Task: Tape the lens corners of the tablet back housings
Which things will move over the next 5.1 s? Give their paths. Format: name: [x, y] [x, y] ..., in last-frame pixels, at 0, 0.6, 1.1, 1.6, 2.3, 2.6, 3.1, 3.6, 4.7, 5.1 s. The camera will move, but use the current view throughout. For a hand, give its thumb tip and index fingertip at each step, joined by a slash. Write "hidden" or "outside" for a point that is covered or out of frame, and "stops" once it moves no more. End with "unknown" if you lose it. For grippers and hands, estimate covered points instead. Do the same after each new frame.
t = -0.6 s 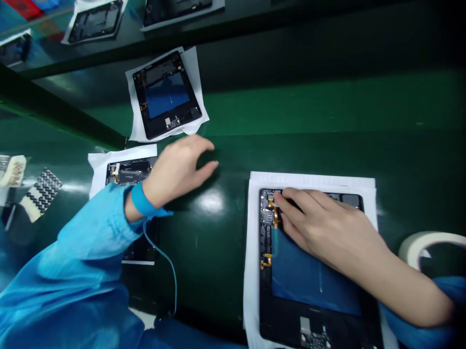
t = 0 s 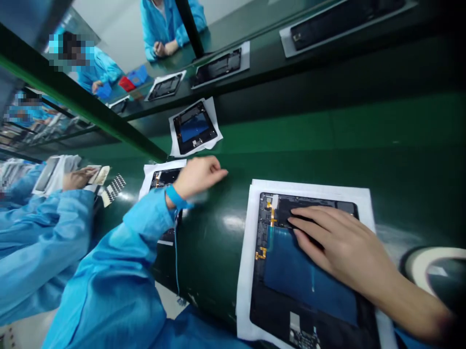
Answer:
black tablet housing on white sheet: [194, 127] [186, 129] [186, 117] [187, 100] [199, 225] [200, 222] [189, 220] [295, 310] [363, 287] [340, 263]
small piece of white tape: hidden hidden hidden hidden hidden hidden hidden hidden outside [367, 247]
left hand: [222, 172]/[217, 174] [190, 137]/[186, 134] unknown
right hand: [296, 230]/[286, 223] [290, 231]/[282, 223] [288, 227]/[282, 220] [289, 228]/[281, 219] [267, 238]/[267, 230] [244, 212]/[251, 218] [212, 209]/[218, 199] [357, 289]/[338, 260] outside [375, 248]/[363, 236]

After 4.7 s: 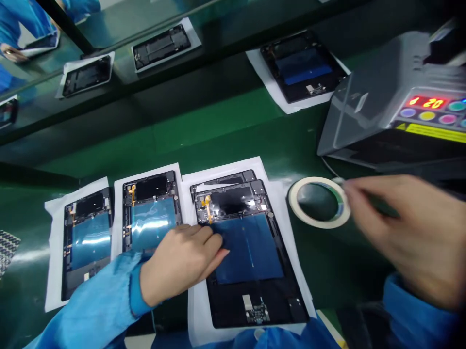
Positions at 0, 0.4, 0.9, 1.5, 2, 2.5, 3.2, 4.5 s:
small piece of white tape: [339, 182] [268, 207] [269, 214] [265, 220] [267, 205] [263, 196] hidden hidden
left hand: [229, 249]/[216, 248] [256, 214]/[258, 210] [257, 204]/[253, 210] [257, 201]/[255, 208] [258, 203]/[254, 210] [257, 202]/[254, 211] [252, 199]/[252, 208] [210, 226]/[206, 203]
right hand: [341, 184]/[341, 181] [272, 206]/[263, 200] [272, 211]/[264, 199] [268, 217]/[264, 199] [273, 205]/[263, 193] [269, 198]/[263, 192] [264, 195]/[264, 201] [255, 224]/[248, 217]

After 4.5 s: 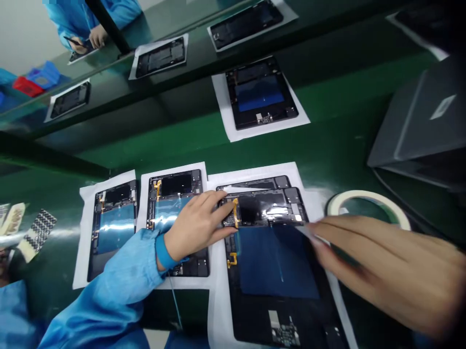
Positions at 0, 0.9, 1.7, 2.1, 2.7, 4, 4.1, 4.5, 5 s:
black tablet housing on white sheet: [279, 267] [268, 261] [273, 270] [278, 272] [98, 238] [108, 220] stops
black tablet housing on white sheet: [261, 93] [261, 93] [261, 93] [261, 93] [261, 93] [279, 240] [270, 238] [262, 236] [282, 246]
left hand: [236, 229]/[233, 204] [238, 226]/[234, 209] [217, 228]/[210, 232] [230, 230]/[222, 236] [65, 218]/[81, 217] outside/[286, 345] [287, 348]/[284, 323] outside/[277, 330] [246, 234]/[239, 218]
right hand: [293, 233]/[285, 225] [240, 203]/[240, 201] [244, 226]/[233, 211] [258, 230]/[245, 216] [276, 218]/[258, 210] unknown

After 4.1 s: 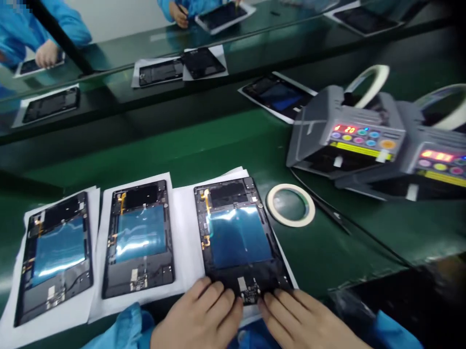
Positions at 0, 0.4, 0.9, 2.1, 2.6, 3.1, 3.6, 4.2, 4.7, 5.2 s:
black tablet housing on white sheet: [239, 240] [248, 240] [236, 240] [225, 238] [238, 239] [243, 238] [245, 236] [247, 229] [249, 236] [249, 234]
small piece of white tape: hidden hidden hidden hidden hidden [383, 149] [301, 193] [264, 204] [261, 207] [259, 209]
left hand: [242, 324]/[241, 305] [242, 331]/[236, 313] [205, 231]/[199, 219] [214, 222]/[206, 208] [205, 210]/[207, 192] [203, 205]/[208, 193] [213, 211]/[213, 200] [256, 203]/[254, 202] [256, 210]/[251, 202] [248, 207]/[253, 199]
right hand: [286, 321]/[263, 310] [401, 189]/[422, 188] [278, 225]/[274, 221] [209, 194]/[209, 194] [209, 204]/[205, 199] [377, 170]/[379, 149] [293, 200]/[287, 196] [267, 201]/[256, 192] [263, 204]/[251, 193] [263, 205]/[253, 195]

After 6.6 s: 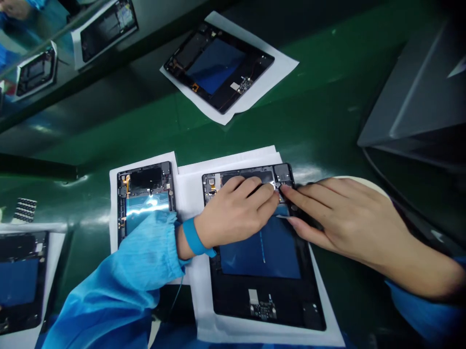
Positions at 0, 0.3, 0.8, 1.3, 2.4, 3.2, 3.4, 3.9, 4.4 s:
black tablet housing on white sheet: [218, 66] [218, 66] [218, 66] [218, 66] [218, 66] [144, 100] [237, 241] [241, 242] [232, 261]
small piece of white tape: [282, 216] [295, 194] [288, 186] [287, 186] hidden hidden hidden hidden hidden
small piece of white tape: hidden hidden hidden hidden hidden hidden hidden outside [291, 219]
left hand: [271, 208]/[275, 194] [271, 207]/[274, 196] [270, 203]/[275, 196] [271, 202]/[276, 195] [172, 202]/[174, 188] [168, 131]/[174, 126] [226, 297]/[232, 279] [239, 321]/[249, 319] [207, 244]/[203, 230]
right hand: [289, 213]/[282, 192] [303, 195]/[297, 176] [299, 192]/[287, 177] [294, 190]/[293, 180] [285, 221]/[279, 196] [280, 220]/[273, 197] [291, 218]/[281, 210] outside [286, 225]/[285, 221]

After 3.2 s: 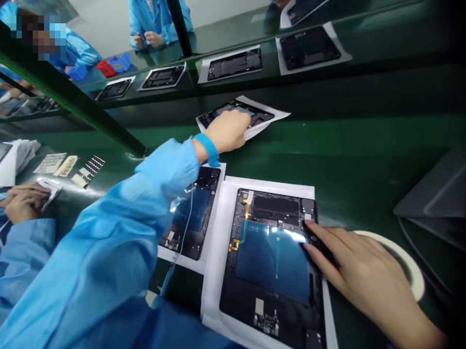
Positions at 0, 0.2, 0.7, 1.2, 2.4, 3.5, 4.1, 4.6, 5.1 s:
black tablet housing on white sheet: [237, 116] [286, 225] [268, 245] [266, 249] [271, 228] [298, 227] [298, 221] [291, 217] [284, 238]
small piece of white tape: hidden hidden outside [325, 240] [308, 203] [324, 221] [328, 223] [324, 223] [308, 230]
left hand: [237, 141]/[240, 139] [259, 268]/[261, 263] [241, 318]/[252, 320] [238, 235]/[237, 224] [242, 204]/[244, 197] [304, 214]/[300, 219] [305, 208]/[299, 214] [310, 209]/[305, 217] [302, 208]/[295, 216]
right hand: [308, 244]/[307, 223] [320, 246]/[311, 237] outside [319, 243]/[317, 240] [313, 210]/[307, 203] [330, 219]/[313, 206] [333, 220]/[316, 205] [329, 223]/[313, 205] [311, 228]/[304, 208]

